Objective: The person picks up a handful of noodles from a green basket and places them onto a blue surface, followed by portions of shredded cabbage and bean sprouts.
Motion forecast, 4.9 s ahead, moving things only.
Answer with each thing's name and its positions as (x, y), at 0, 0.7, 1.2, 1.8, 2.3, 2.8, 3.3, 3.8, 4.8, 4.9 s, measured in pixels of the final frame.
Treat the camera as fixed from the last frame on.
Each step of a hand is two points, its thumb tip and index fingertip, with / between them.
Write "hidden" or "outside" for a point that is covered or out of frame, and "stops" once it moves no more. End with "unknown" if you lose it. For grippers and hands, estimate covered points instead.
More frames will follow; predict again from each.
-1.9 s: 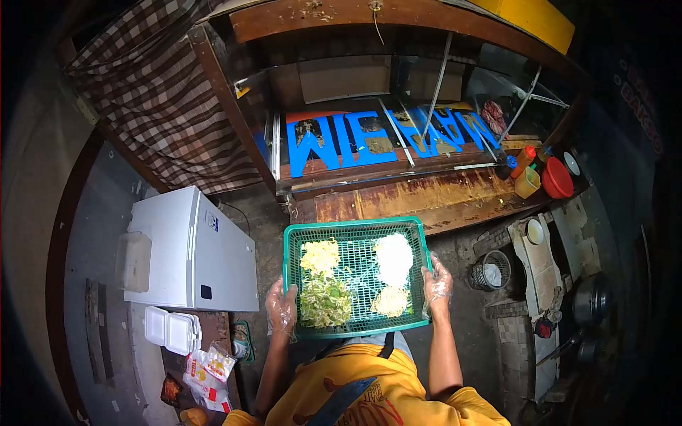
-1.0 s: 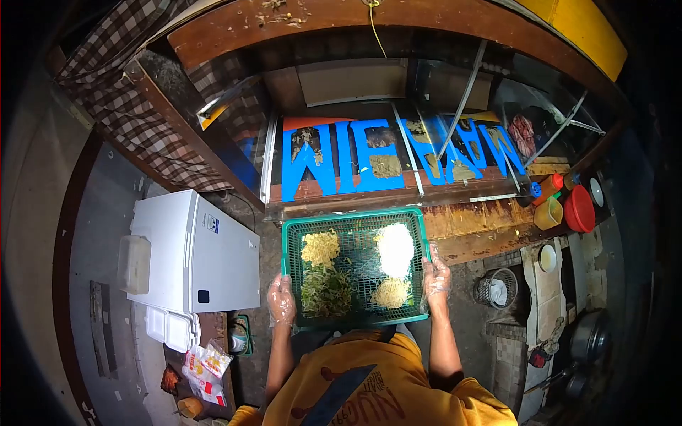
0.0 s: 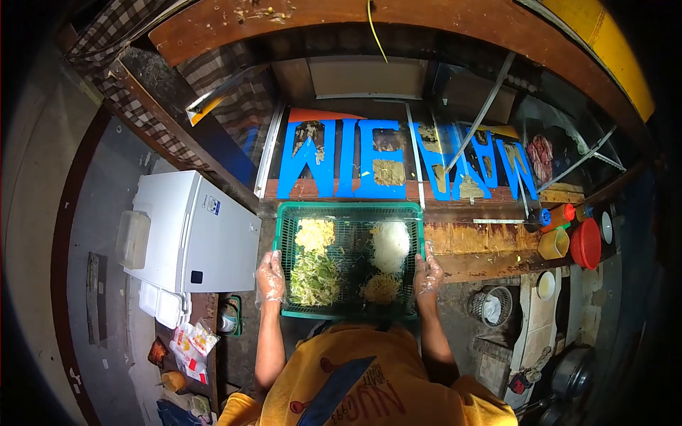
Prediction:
handful of yellow noodles: (314, 233) (314, 234) (311, 233) (311, 233) (315, 229) (321, 234) (312, 234) (295, 216) (259, 167) (257, 162)
left hand: (275, 253)/(277, 252) (274, 254)/(271, 250) (287, 260)/(281, 249) (324, 249)/(321, 235) (321, 240)/(320, 230) (325, 245)/(322, 232) (310, 240)/(314, 228) (293, 222)/(292, 206) (260, 169)/(260, 152) (258, 163)/(257, 147)
right hand: (419, 255)/(425, 244) (418, 254)/(426, 242) (386, 255)/(384, 249) (336, 242)/(336, 225) (328, 242)/(326, 218) (327, 242)/(328, 234) (319, 240)/(319, 229) (304, 220)/(304, 208) (265, 166)/(267, 160) (262, 161)/(263, 155)

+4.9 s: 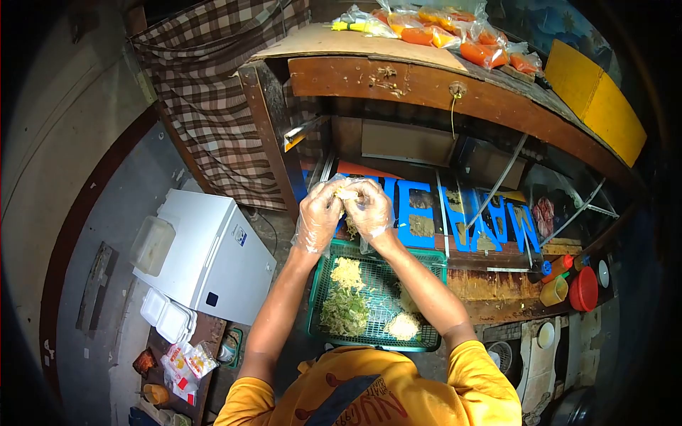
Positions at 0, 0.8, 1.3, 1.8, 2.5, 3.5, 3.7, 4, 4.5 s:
handful of yellow noodles: (345, 194) (330, 179) (332, 200) (333, 195) (331, 184) stops
left hand: (339, 196)/(342, 183) (325, 180)/(327, 171) (329, 198)/(334, 192) (332, 208)/(338, 203) (332, 196)/(332, 195) (337, 230)/(340, 219) (337, 244)/(340, 233) (340, 276)/(342, 265) (341, 277)/(341, 270)
right hand: (344, 195)/(346, 190) (331, 181)/(334, 177) (333, 206)/(334, 201) (337, 213)/(331, 206) (329, 198)/(330, 189) (341, 235)/(344, 220) (343, 251)/(344, 235) (350, 278)/(348, 265) (354, 277)/(358, 267)

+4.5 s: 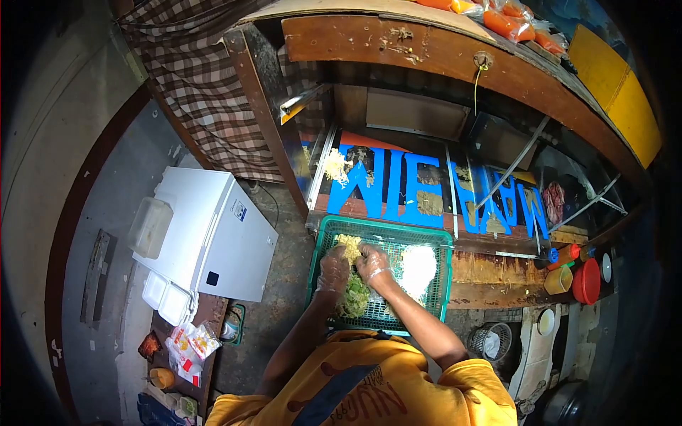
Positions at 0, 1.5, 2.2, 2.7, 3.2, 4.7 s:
handful of yellow noodles: (350, 246) (350, 239) (347, 221) (345, 187) (342, 147) (335, 156)
left hand: (345, 256)/(344, 249) (347, 247)/(346, 232) (347, 222)/(347, 206) (342, 195)/(349, 172) (336, 154)/(342, 130) (333, 160)/(337, 150)
right hand: (357, 256)/(362, 246) (352, 246)/(353, 235) (351, 222)/(350, 213) (346, 191)/(350, 181) (346, 154)/(347, 143) (339, 165)/(335, 156)

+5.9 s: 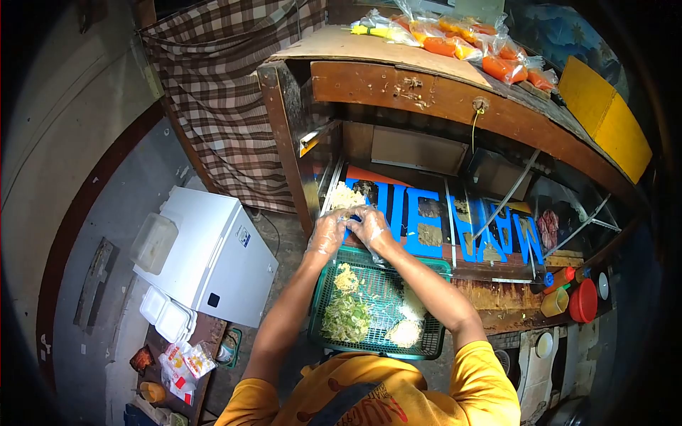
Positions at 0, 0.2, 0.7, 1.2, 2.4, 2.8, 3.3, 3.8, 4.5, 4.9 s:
handful of yellow noodles: (346, 280) (346, 280) (346, 280) hidden (348, 279) (350, 282) (354, 284) (355, 278) (359, 246) (355, 223)
left hand: (342, 221)/(346, 209) (343, 231)/(347, 218) (348, 263)/(349, 252) (351, 288)/(354, 276) (352, 277)/(351, 268) (352, 282)/(351, 278) (356, 290)/(354, 279) (358, 283)/(359, 270) (362, 253)/(365, 238) (356, 229)/(359, 211)
right hand: (347, 222)/(349, 212) (348, 233)/(348, 223) (351, 270)/(352, 257) (352, 290)/(351, 279) (347, 281)/(341, 266) (354, 284)/(348, 278) (357, 288)/(355, 281) (361, 281)/(357, 272) (365, 251)/(362, 243) (359, 225)/(358, 217)

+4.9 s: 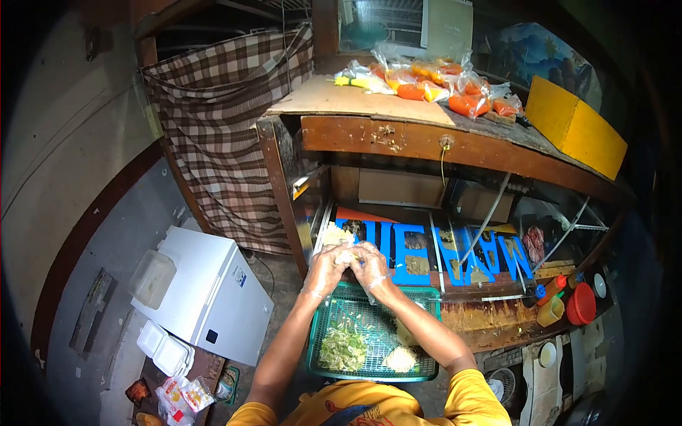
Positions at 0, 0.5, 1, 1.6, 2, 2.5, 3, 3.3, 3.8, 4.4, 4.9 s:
handful of yellow noodles: (345, 257) (341, 235) (340, 230) (340, 234) (341, 233) (342, 233) (340, 239) stops
left hand: (346, 262)/(348, 246) (339, 239)/(341, 223) (339, 231)/(345, 224) (341, 239)/(341, 232) (345, 240)/(346, 230) (336, 239)/(337, 225) (346, 254)/(348, 240) (357, 267)/(360, 251) (377, 292)/(380, 278) (403, 317)/(409, 306) (407, 330)/(413, 317)
right hand: (349, 259)/(348, 251) (345, 238)/(343, 225) (341, 234)/(337, 224) (339, 240)/(338, 234) (333, 241)/(336, 233) (342, 243)/(344, 233) (350, 257)/(349, 247) (362, 269)/(360, 257) (379, 295)/(381, 283) (405, 323)/(407, 310) (409, 335)/(415, 326)

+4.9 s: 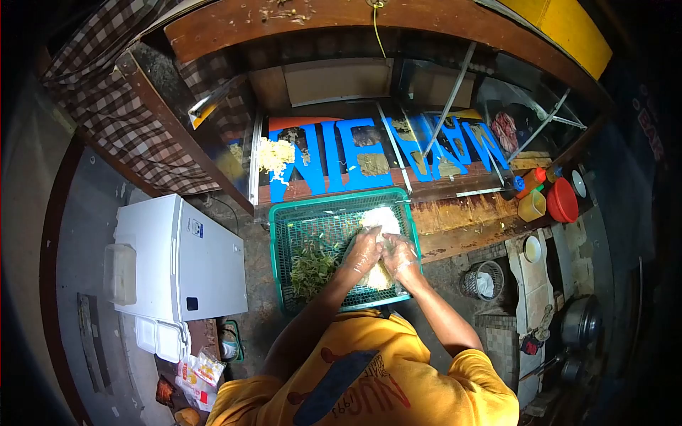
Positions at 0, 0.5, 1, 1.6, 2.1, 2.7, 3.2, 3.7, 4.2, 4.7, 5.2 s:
handful of white shreds: (380, 227) (383, 235) (379, 237) (386, 237) (379, 231) (384, 220) (379, 202) (363, 176) (342, 158) (313, 134) (289, 92)
left hand: (379, 243)/(382, 227) (380, 252)/(377, 238) (373, 252)/(375, 240) (381, 251)/(385, 230) (383, 241)/(386, 225) (385, 223)/(387, 208) (377, 201)/(381, 189) (361, 172)/(361, 153) (348, 164)/(350, 149) (328, 145)/(330, 128) (302, 107)/(306, 93)
right hand: (383, 248)/(386, 236) (381, 251)/(390, 240) (381, 253)/(385, 245) (389, 247)/(391, 241) (387, 238)/(389, 226) (390, 223)/(390, 209) (386, 201)/(386, 185) (369, 179)/(373, 164) (346, 176)/(354, 156) (334, 150)/(338, 131) (310, 111)/(315, 95)

